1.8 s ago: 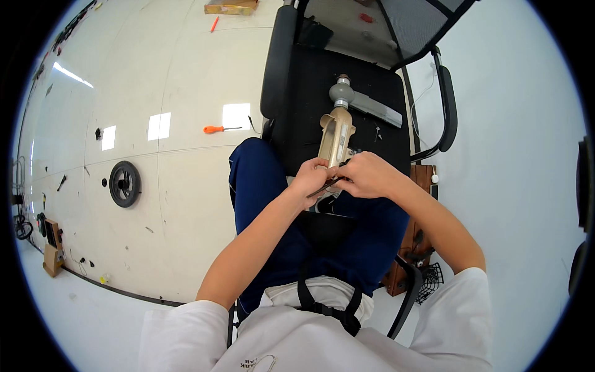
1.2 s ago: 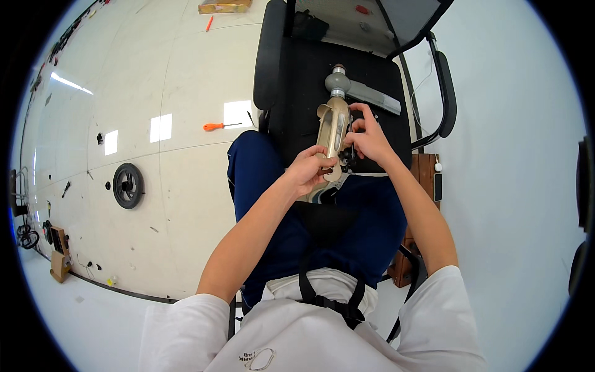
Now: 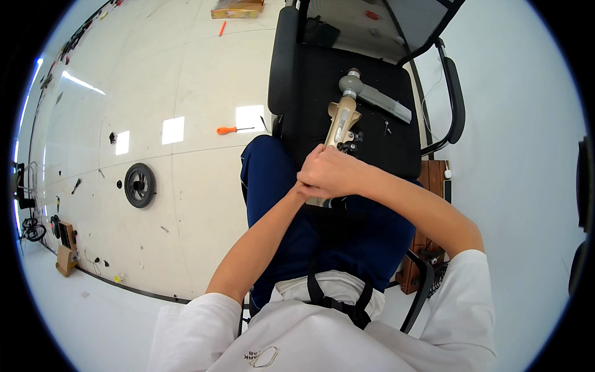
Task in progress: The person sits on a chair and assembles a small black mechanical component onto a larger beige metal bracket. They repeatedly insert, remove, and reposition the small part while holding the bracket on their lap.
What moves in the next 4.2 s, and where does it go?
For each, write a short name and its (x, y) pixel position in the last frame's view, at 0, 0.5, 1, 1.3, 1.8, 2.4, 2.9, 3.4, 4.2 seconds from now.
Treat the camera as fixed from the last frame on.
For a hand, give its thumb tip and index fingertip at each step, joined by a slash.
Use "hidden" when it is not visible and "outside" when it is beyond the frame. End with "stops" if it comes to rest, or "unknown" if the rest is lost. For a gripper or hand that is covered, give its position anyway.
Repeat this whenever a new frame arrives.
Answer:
beige metal bike fork with grey stem and brake caliper: (343, 117) (340, 114) (341, 114) (344, 115) (337, 120) (343, 115) (335, 120) (332, 121) (332, 126)
black hex key: hidden (358, 133) (348, 150) (342, 162) (347, 148) (353, 132) (359, 172) (322, 187) (329, 126)
left hand: (334, 152)/(333, 158) (325, 142)/(326, 156) (326, 145)/(328, 155) (331, 146)/(331, 157) (323, 142)/(324, 157) (326, 147)/(327, 161) (315, 157)/(317, 169) (314, 156)/(313, 167) (318, 144)/(319, 156)
right hand: (303, 191)/(315, 181) (369, 111)/(374, 118) (312, 174)/(321, 163) (337, 203)/(338, 192) (341, 98)/(343, 98) (369, 126)/(365, 113) (377, 180)/(382, 173) (333, 218)/(329, 210) (337, 112)/(320, 99)

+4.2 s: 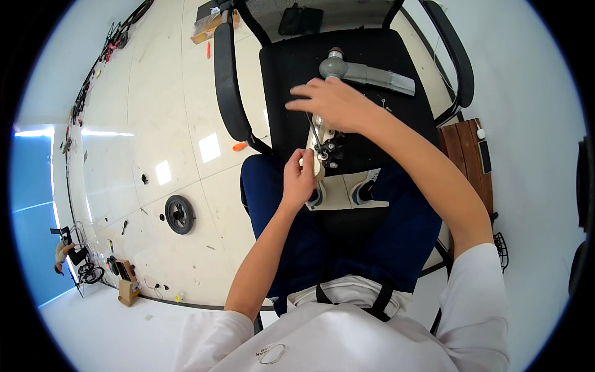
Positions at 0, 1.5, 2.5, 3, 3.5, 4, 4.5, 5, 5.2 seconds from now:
beige metal bike fork with grey stem and brake caliper: (322, 126) (337, 99) (339, 91) (331, 103) (328, 102) (339, 88) (338, 106) stops
black hex key: (313, 130) (358, 145) (316, 131) (352, 138) (328, 155) hidden hidden hidden hidden
left hand: (310, 150)/(316, 162) (321, 137)/(326, 146) (322, 141)/(325, 147) (313, 139)/(321, 150) (298, 132)/(308, 145) (304, 133)/(304, 140) (326, 156)/(344, 159) (322, 165)/(327, 160) (323, 167)/(325, 162)
right hand: (318, 111)/(293, 104) (379, 154)/(387, 154) (281, 113)/(292, 109) (377, 123)/(386, 139) (334, 168)/(344, 175) (278, 122)/(287, 120) (283, 179)/(286, 179) (284, 180)/(285, 179) (286, 184)/(287, 183)

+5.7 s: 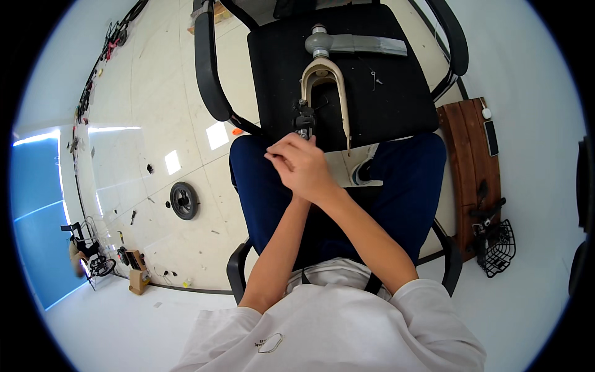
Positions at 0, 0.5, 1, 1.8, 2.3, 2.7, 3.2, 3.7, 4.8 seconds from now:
black hex key: hidden (334, 162) (346, 168) (311, 153) (313, 170) (367, 158) (319, 138) (343, 149) hidden
left hand: (316, 148)/(310, 143) (306, 141)/(305, 131) (320, 133)/(322, 126) (288, 142)/(290, 139) (309, 176)/(307, 175) (314, 157)/(306, 147) (314, 143)/(311, 136) (319, 144)/(318, 136) (319, 143)/(320, 136)
right hand: (272, 156)/(272, 150) (325, 160)/(325, 148) (341, 143)/(342, 135) (304, 150)/(311, 146) (313, 174)/(315, 170) (364, 166)/(358, 174) (326, 141)/(329, 136) (332, 133)/(337, 138) (329, 147)/(330, 146)

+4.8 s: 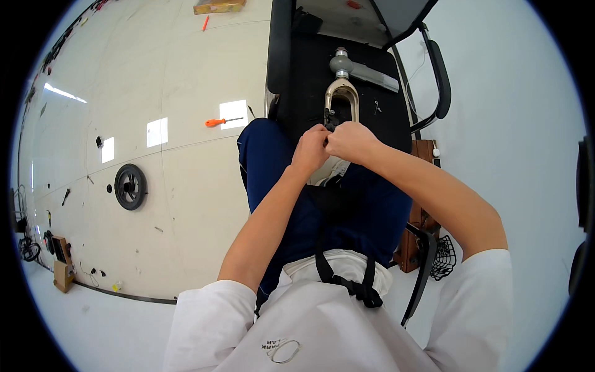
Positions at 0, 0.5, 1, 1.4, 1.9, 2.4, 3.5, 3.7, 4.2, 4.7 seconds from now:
black hex key: hidden (345, 133) (343, 133) hidden hidden hidden hidden hidden (330, 142) (336, 139)
left hand: (328, 144)/(330, 138) (330, 141)/(330, 137) (330, 140)/(331, 136) (331, 132)/(348, 128) (339, 126)/(339, 121) (344, 129)/(343, 121) (336, 131)/(355, 131) (340, 130)/(341, 126) (322, 130)/(324, 128) (340, 139)/(337, 134)
right hand: (343, 148)/(342, 148) (335, 135)/(341, 132) (339, 133)/(343, 136) (334, 136)/(338, 134) (332, 139)/(335, 135) (326, 140)/(329, 134) (332, 139)/(332, 138) (333, 141)/(333, 141) (321, 143)/(322, 139) (328, 142)/(328, 137)

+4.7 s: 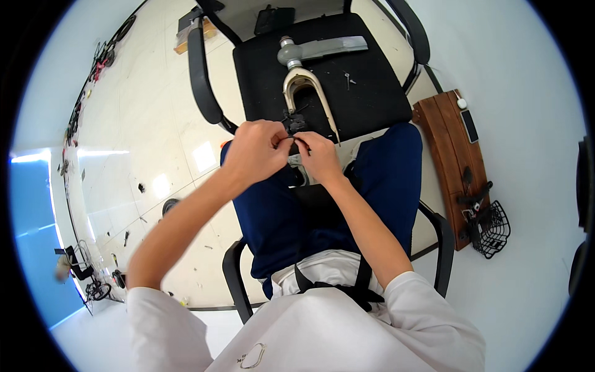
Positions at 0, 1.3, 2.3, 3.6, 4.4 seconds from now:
beige metal bike fork with grey stem and brake caliper: (302, 88) (304, 90) (291, 97) stops
black hex key: (296, 139) (320, 135) (329, 166) (312, 132) (320, 132)
left hand: (286, 141)/(282, 138) (299, 130)/(316, 141) (295, 124)/(300, 137) (287, 124)/(292, 136) (288, 124)/(292, 136)
right hand: (299, 141)/(297, 136) (323, 132)/(324, 144) (323, 128)/(320, 139) (315, 135)/(316, 130) (316, 131)/(317, 125)

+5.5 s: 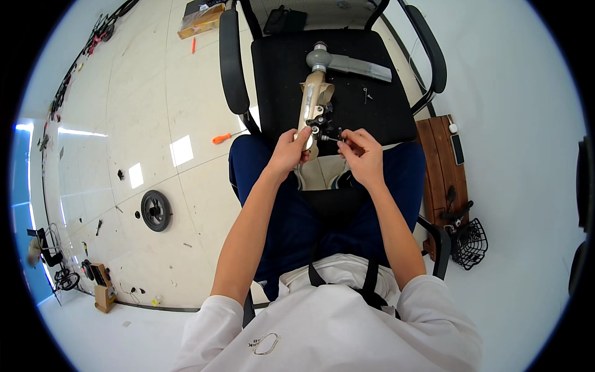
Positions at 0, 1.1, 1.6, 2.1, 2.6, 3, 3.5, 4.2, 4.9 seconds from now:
black hex key: (337, 140) (332, 134) (338, 115) (314, 158) (329, 153) (340, 150) (352, 146) (343, 168) (330, 131)
left hand: (310, 127)/(310, 140) (305, 123)/(305, 137) (303, 125)/(306, 137) (304, 125)/(306, 136) (308, 125)/(311, 133) (317, 119)/(311, 123) (305, 122)/(294, 122) (334, 165)/(330, 161) (310, 141)/(294, 123)
right hand: (339, 143)/(340, 136) (339, 140)/(339, 135) (339, 114)/(338, 107) (324, 161)/(320, 150) (313, 116)/(320, 119) (351, 125)/(350, 124) (365, 152)/(358, 148) (346, 167)/(340, 171) (333, 132)/(333, 142)

